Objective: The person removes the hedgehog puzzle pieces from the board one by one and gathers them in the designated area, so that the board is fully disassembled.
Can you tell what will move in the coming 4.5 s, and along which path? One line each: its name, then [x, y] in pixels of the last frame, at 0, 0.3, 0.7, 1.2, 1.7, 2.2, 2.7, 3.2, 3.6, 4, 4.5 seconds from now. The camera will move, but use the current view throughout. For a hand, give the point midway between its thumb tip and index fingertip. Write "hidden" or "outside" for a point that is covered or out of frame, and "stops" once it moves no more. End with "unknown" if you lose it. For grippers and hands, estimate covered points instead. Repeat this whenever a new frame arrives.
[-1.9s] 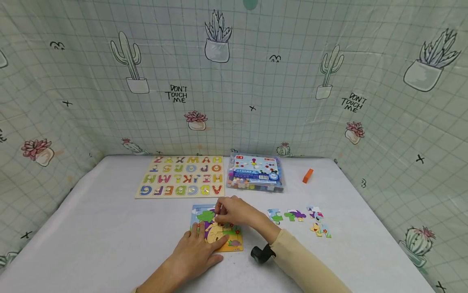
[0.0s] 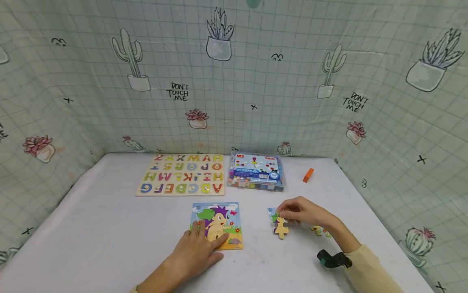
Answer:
cream hedgehog face and chest puzzle piece: [281, 229] [293, 233] [300, 233] [301, 234] [305, 236] stops
left hand: [228, 243] [228, 243] [228, 243] [229, 244] [228, 243] [228, 243] [231, 250] [233, 255] stops
right hand: [279, 214] [291, 218] [298, 220] [298, 221] [300, 221] [289, 217] [261, 216] [227, 219] [210, 221] stops

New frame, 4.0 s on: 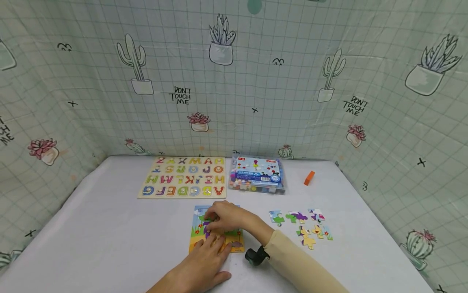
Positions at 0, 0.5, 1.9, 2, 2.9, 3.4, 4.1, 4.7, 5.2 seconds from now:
puzzle piece with purple spines and red flower: [202, 230] [202, 229] [234, 223] [242, 223] [283, 234] stops
right hand: [208, 224] [209, 221] [236, 213] [244, 214] [285, 224] [284, 223] [261, 226] [241, 229] [233, 235]

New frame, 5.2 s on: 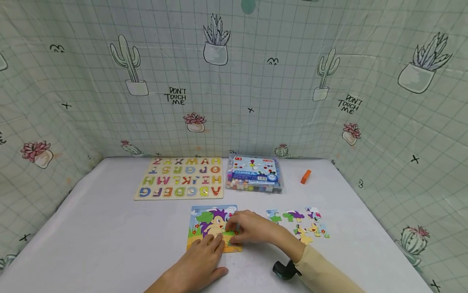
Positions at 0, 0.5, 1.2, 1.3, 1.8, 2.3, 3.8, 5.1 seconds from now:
yellow-green corner puzzle piece with gray stone: [233, 243] [232, 243] [232, 238] [234, 238] [265, 233] [300, 237] [330, 250] [332, 252]
right hand: [230, 235] [228, 235] [235, 229] [239, 228] [268, 223] [300, 225] [325, 237] [239, 230]

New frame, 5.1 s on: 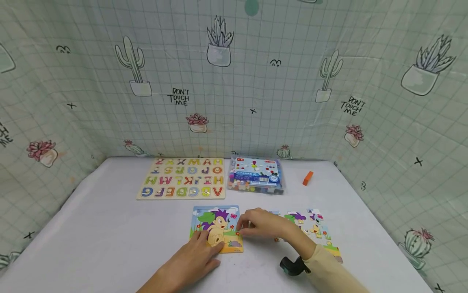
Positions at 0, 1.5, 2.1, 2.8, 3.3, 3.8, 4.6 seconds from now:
orange hedgehog belly and feet puzzle piece: [216, 241] [215, 244] [215, 244] [215, 244] [215, 243] [217, 237] [305, 258]
left hand: [225, 253] [214, 253] [213, 253] [214, 251] [212, 258] [208, 259] [208, 260]
right hand: [241, 231] [219, 237] [216, 238] [217, 237] [216, 237] [220, 229] [302, 248]

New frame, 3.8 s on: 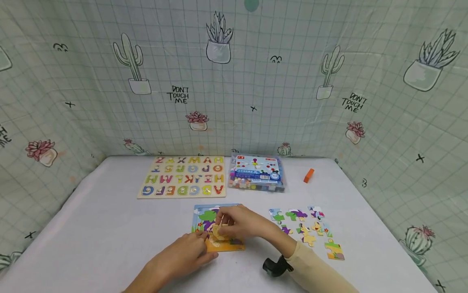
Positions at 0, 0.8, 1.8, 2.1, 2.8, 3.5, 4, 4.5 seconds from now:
orange hedgehog belly and feet puzzle piece: [219, 235] [306, 256] [314, 257] stops
left hand: [210, 258] [210, 259] [210, 258] [211, 257] [205, 260] [206, 264] stops
right hand: [221, 228] [304, 245] [281, 236] [245, 235] [211, 236] [209, 237] [210, 235] [214, 233]

